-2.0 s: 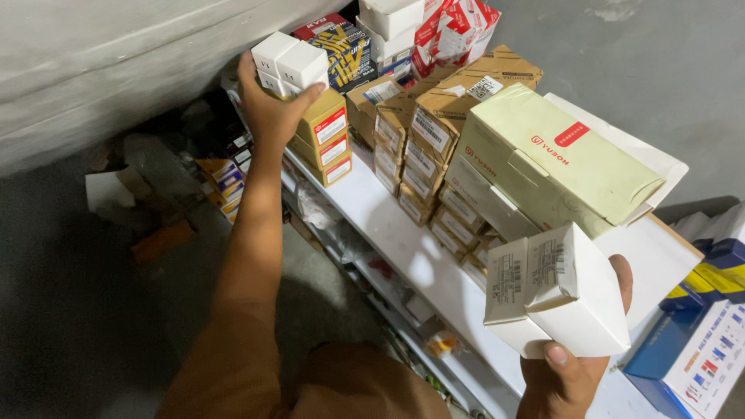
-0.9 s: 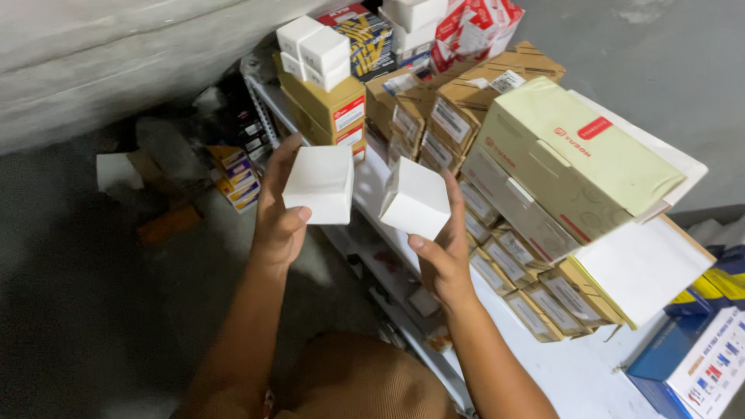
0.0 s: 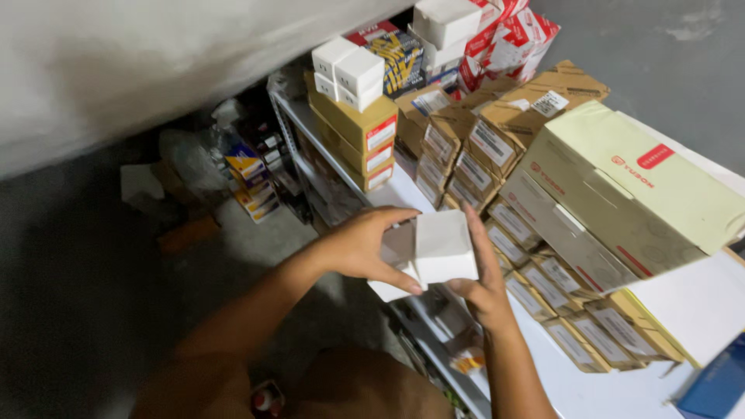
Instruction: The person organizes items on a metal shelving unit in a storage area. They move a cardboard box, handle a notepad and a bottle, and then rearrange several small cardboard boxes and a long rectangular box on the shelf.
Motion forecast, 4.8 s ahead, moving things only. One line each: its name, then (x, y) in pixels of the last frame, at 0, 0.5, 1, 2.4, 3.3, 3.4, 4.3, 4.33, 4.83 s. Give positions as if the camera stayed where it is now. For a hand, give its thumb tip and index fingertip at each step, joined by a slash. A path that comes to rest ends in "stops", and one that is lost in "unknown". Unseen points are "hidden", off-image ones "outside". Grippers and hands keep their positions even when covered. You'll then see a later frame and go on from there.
white carton: (398, 258) (402, 220) (449, 194) (433, 89) (434, 102) (434, 109) (423, 98) stops
white carton: (445, 248) (448, 229) (482, 200) (445, 75) (445, 84) (444, 89) (428, 87) (428, 88) (431, 66)
left hand: (407, 291)/(418, 217) (412, 258)/(440, 191) (438, 233)/(477, 157) (407, 80)/(464, 54) (422, 111)/(479, 62) (410, 111)/(471, 66) (404, 80)/(453, 64) (405, 81)/(455, 65) (422, 124)/(438, 70)
right hand: (455, 288)/(467, 214) (447, 274)/(484, 194) (460, 240)/(530, 165) (437, 279)/(449, 249) (439, 283)/(447, 255) (438, 284)/(446, 255) (439, 284)/(446, 254) (439, 283)/(446, 254) (433, 260)/(441, 236)

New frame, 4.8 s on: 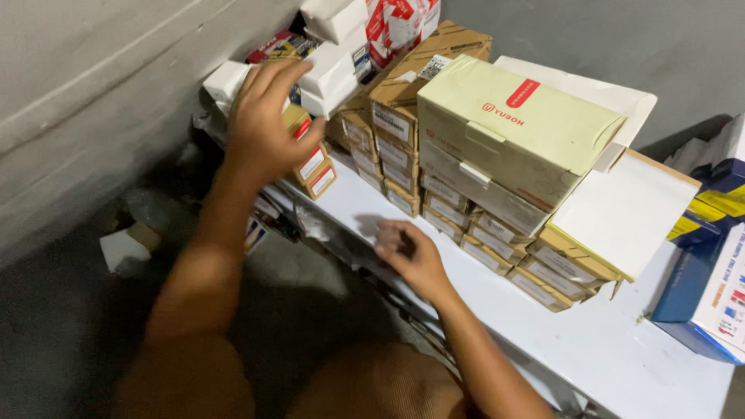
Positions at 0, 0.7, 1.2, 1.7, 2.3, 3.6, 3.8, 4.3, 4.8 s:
pair of small white boxes: hidden (259, 97) (291, 144) (354, 273) (330, 239) (319, 76) (317, 71) (338, 72) (342, 85)
left hand: (314, 124)/(306, 70) (282, 201)/(275, 189) (314, 246)/(301, 214) (343, 284)/(344, 259) (322, 248)/(326, 228) (322, 114)/(293, 78) (310, 94)/(290, 65) (328, 101)/(307, 73) (322, 110)/(323, 91)
right hand: (377, 249)/(380, 224) (251, 119)/(272, 86) (292, 175)/(301, 119) (351, 290)/(352, 252) (326, 263)/(328, 214) (307, 99)/(332, 40) (308, 95)/(331, 36) (331, 81)/(347, 27) (333, 91)/(348, 33)

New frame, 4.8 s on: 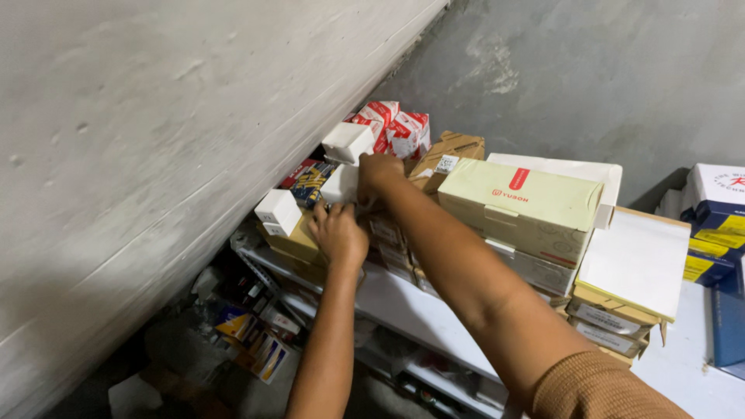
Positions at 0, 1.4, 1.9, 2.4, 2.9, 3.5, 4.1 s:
pair of small white boxes: (278, 212) (278, 212) (277, 207) (277, 209) (294, 200) (338, 160) (351, 172)
left hand: (354, 222)/(352, 208) (340, 213)/(340, 188) (305, 212)/(286, 209) (287, 212)/(257, 212) (305, 206)/(277, 202) (348, 167)/(328, 165) (427, 295)/(416, 293)
right hand: (362, 206)/(368, 163) (371, 213)/(374, 189) (351, 216)/(369, 178) (361, 220)/(368, 193) (348, 199)/(354, 168) (397, 299)/(392, 289) (485, 385)/(492, 370)

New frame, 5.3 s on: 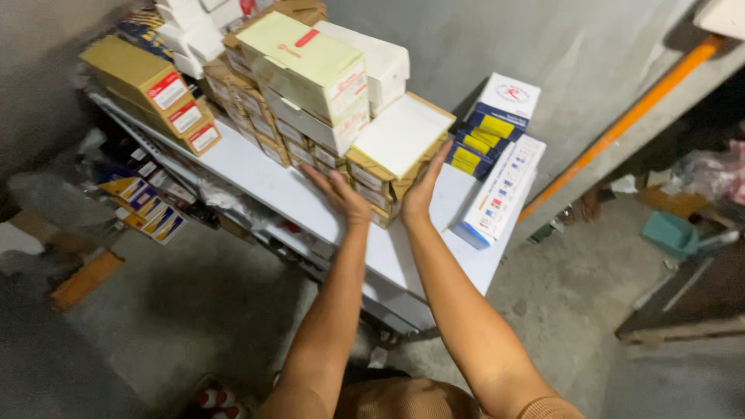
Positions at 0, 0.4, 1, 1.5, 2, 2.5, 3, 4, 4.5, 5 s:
stack of navy and yellow boxes: (494, 126) (494, 126) (494, 126) (495, 126) (497, 124) (498, 134) (469, 183) (451, 189) (436, 194) (436, 194)
long blue and white box: (501, 192) (501, 192) (501, 192) (510, 190) (502, 208) (508, 223) (511, 237) (446, 261) (469, 238) (468, 251)
left hand: (327, 165)/(293, 157) (346, 165)/(307, 157) (425, 253)/(392, 220) (509, 164)/(449, 124) (510, 153)/(451, 121) (501, 165)/(455, 130) (465, 223)/(421, 187) (422, 241)/(404, 218) (467, 292)/(421, 239) (415, 285)/(395, 246)
right hand: (439, 154)/(448, 134) (430, 143)/(438, 120) (506, 206)/(530, 194) (474, 225)/(535, 195) (468, 248)/(528, 211) (478, 267)/(537, 228) (484, 283)/(541, 239) (510, 186)/(511, 167) (524, 169)/(519, 148) (535, 239)/(528, 221)

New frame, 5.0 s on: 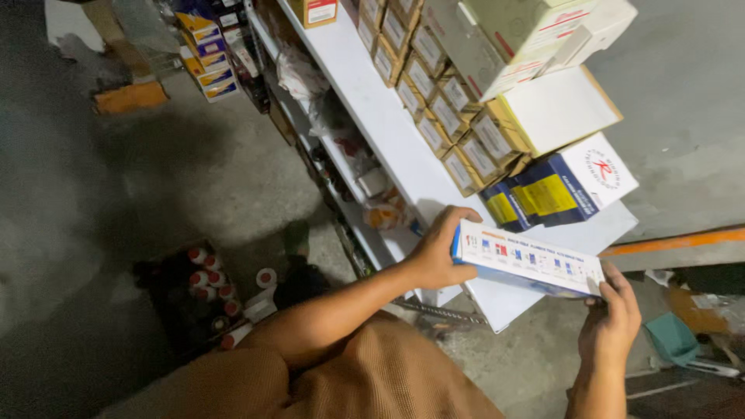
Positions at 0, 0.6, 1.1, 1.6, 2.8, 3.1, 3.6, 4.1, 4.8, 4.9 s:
long blue and white box: (530, 261) (434, 226) (365, 80) (367, 80) (368, 87) (367, 76) (368, 74) (361, 97) (455, 359) (488, 394)
left hand: (471, 267)/(476, 220) (369, 182)/(387, 141) (337, 45)/(337, 4) (339, 54)/(324, 13) (344, 56)/(329, 29) (343, 46)/(324, 20) (347, 38)/(326, 11) (339, 56)/(334, 40) (400, 261)/(436, 230) (417, 289)/(458, 266)
right hand: (607, 285)/(608, 264) (457, 279)/(500, 251) (378, 132)/(401, 114) (376, 130)/(404, 110) (375, 136)/(406, 116) (376, 130)/(413, 109) (381, 126)/(421, 104) (370, 157)/(407, 140) (422, 418)/outside outside

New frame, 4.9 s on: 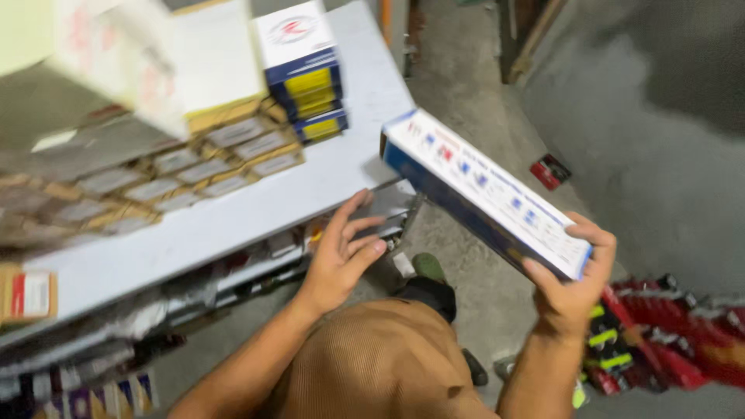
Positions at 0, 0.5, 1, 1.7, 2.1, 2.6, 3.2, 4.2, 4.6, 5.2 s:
long blue and white box: (487, 196) (385, 132) (388, 135) hidden hidden hidden hidden hidden hidden hidden
white and navy box with red logo: hidden hidden hidden hidden hidden hidden (173, 300) (219, 321) (288, 377) (288, 377)
left hand: (374, 250)/(358, 200) (360, 250)/(358, 225) (325, 273)/(325, 258) (298, 348)/(297, 342) (289, 411)/(288, 405) (276, 373)/(277, 369) (292, 355)/(301, 350) (282, 371)/(289, 357) (277, 388)/(286, 371) (273, 381)/(284, 369)
right hand: (516, 258)/(563, 227) (382, 195)/(418, 180) (381, 190)/(416, 164) (378, 277)/(410, 253) (322, 353)/(325, 323) (252, 363)/(250, 353) (176, 289)/(178, 293) (230, 322)/(234, 312) (247, 360)/(238, 350) (195, 326)/(202, 303)

